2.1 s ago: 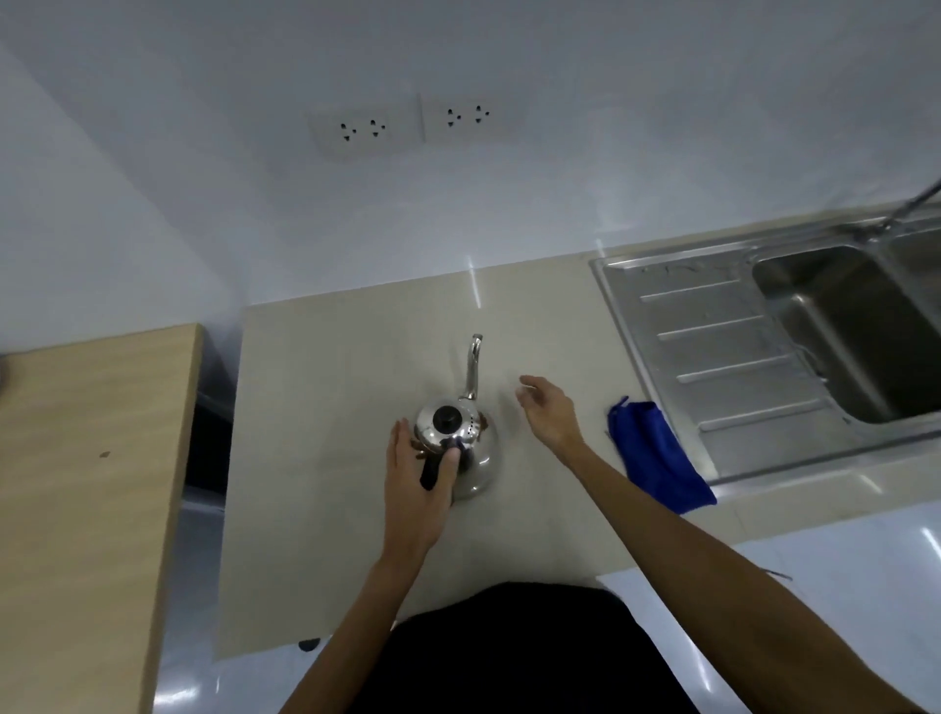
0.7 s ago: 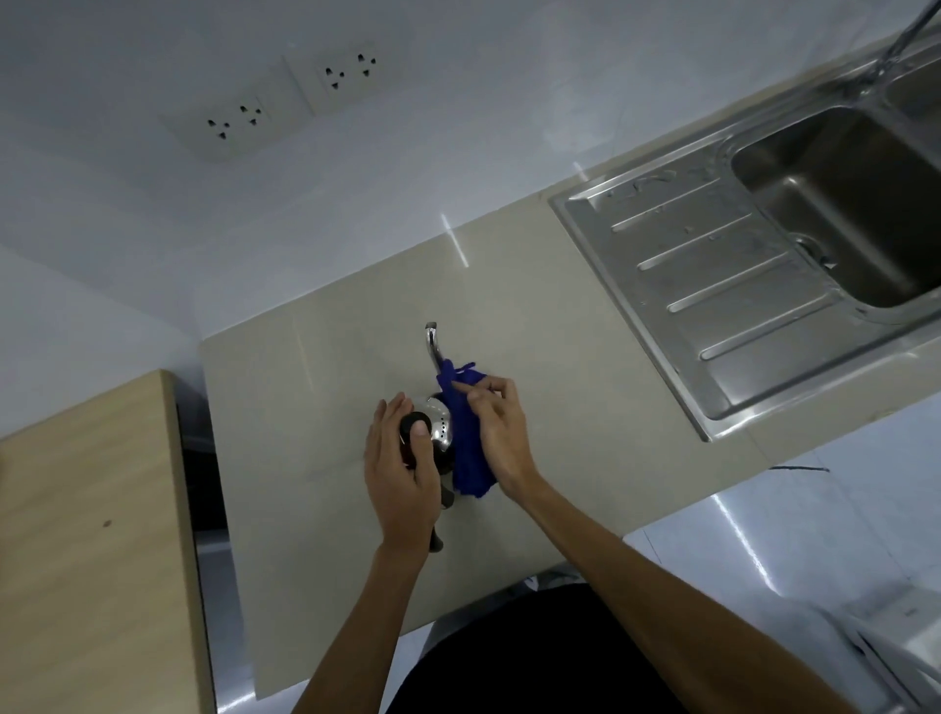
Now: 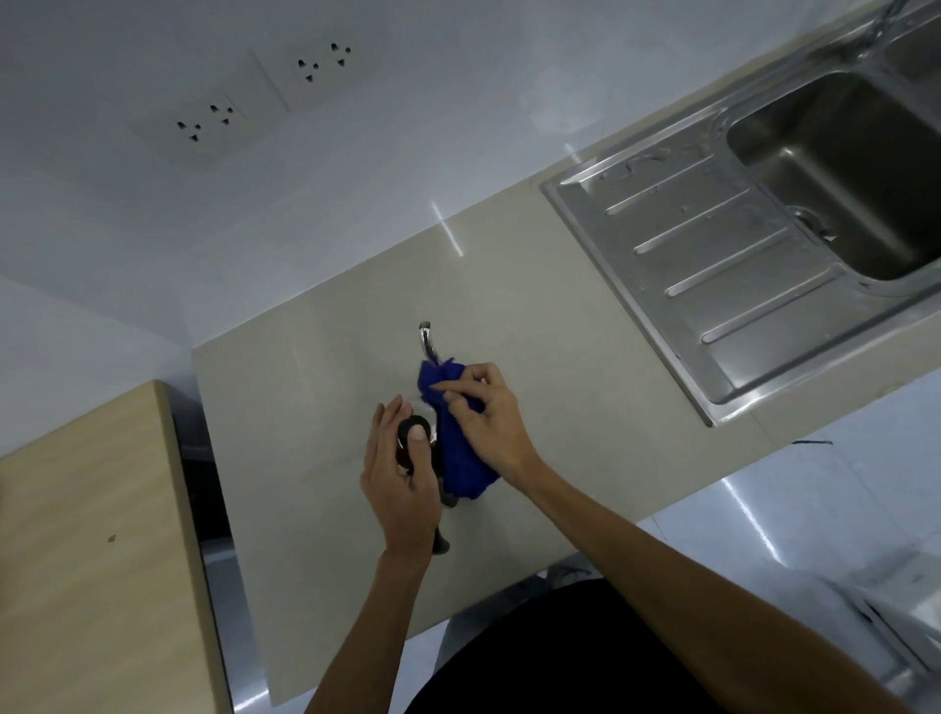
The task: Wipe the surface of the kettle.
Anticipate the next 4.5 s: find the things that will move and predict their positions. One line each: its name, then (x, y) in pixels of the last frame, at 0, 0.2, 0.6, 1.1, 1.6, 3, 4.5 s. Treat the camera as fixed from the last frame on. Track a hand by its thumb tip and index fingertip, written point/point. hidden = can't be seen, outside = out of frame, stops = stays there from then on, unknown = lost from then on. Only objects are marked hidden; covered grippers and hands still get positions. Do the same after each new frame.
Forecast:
blue cloth: (460, 433) (487, 429) (486, 431) (490, 473) (460, 394) (481, 414) (500, 446)
left hand: (414, 428)/(408, 405) (414, 426)/(408, 404) (411, 425)/(408, 401) (413, 425)/(408, 409) (413, 425)/(408, 405) (418, 407)/(391, 364) (420, 412)/(404, 374)
right hand: (450, 396)/(439, 387) (483, 395)/(472, 386) (492, 406)/(479, 390) (494, 479)/(506, 442) (460, 379)/(438, 385) (486, 399)/(466, 383) (508, 462)/(509, 430)

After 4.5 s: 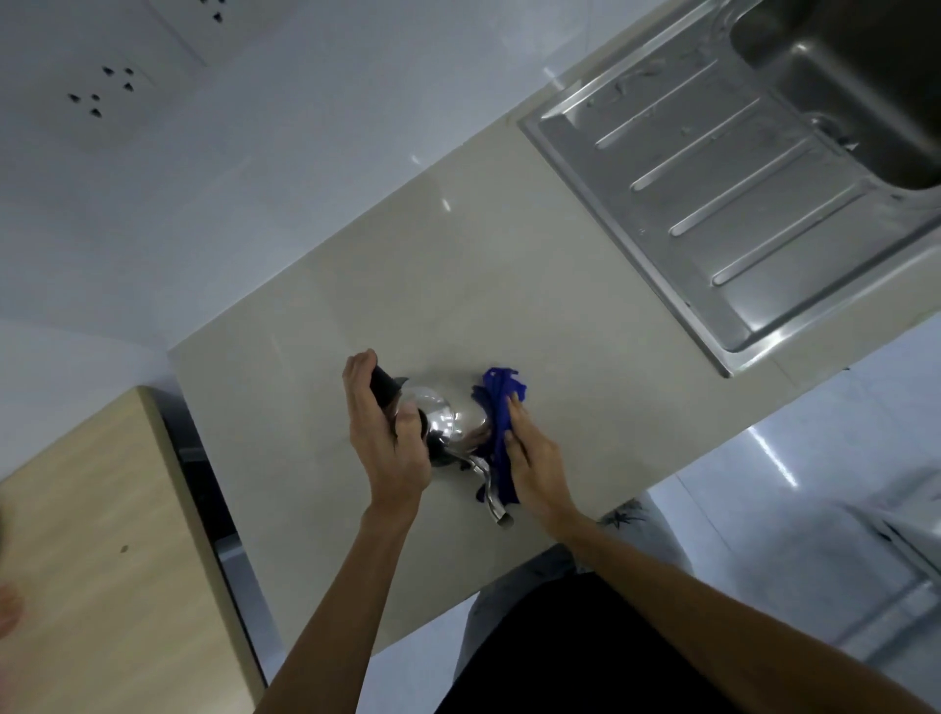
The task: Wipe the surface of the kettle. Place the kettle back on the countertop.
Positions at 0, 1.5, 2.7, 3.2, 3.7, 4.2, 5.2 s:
stainless steel gooseneck kettle: (443, 420) (474, 436) (443, 380) (447, 382) (459, 405) (446, 407) (439, 404)
blue cloth: (500, 425) (524, 397) (468, 357) (492, 388) (574, 354) (640, 322) (640, 322)
left hand: (407, 403)/(386, 362) (455, 412)/(412, 337) (405, 368)/(382, 362) (406, 368)/(391, 363) (409, 368)/(362, 366) (417, 363)/(391, 332) (478, 459)/(455, 462)
right hand: (512, 439)/(509, 404) (517, 381)/(505, 362) (473, 345)/(455, 324) (496, 392)/(498, 357) (590, 346)/(570, 321) (592, 378)/(597, 339) (432, 344)/(416, 357)

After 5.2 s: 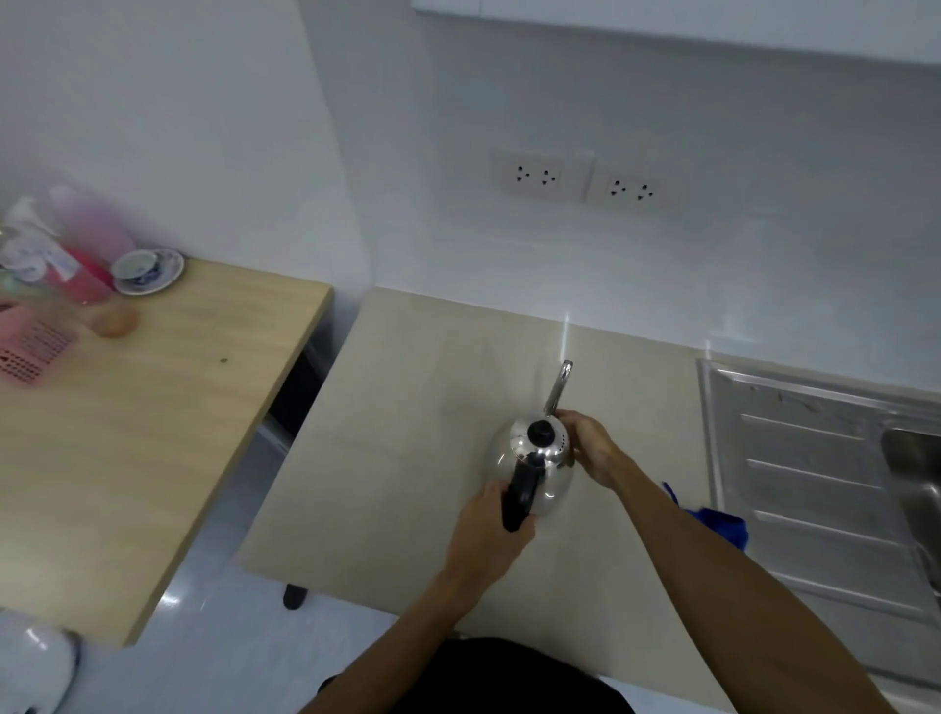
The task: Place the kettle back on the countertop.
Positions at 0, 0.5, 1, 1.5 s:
stainless steel gooseneck kettle: (532, 461) (517, 454) (464, 395) (452, 350)
left hand: (531, 516)/(512, 504) (494, 492)/(479, 479) (414, 394)/(415, 382) (398, 338)/(399, 335)
right hand: (559, 424)/(540, 422) (558, 422)/(544, 426) (515, 384)/(509, 386) (500, 350)/(496, 351)

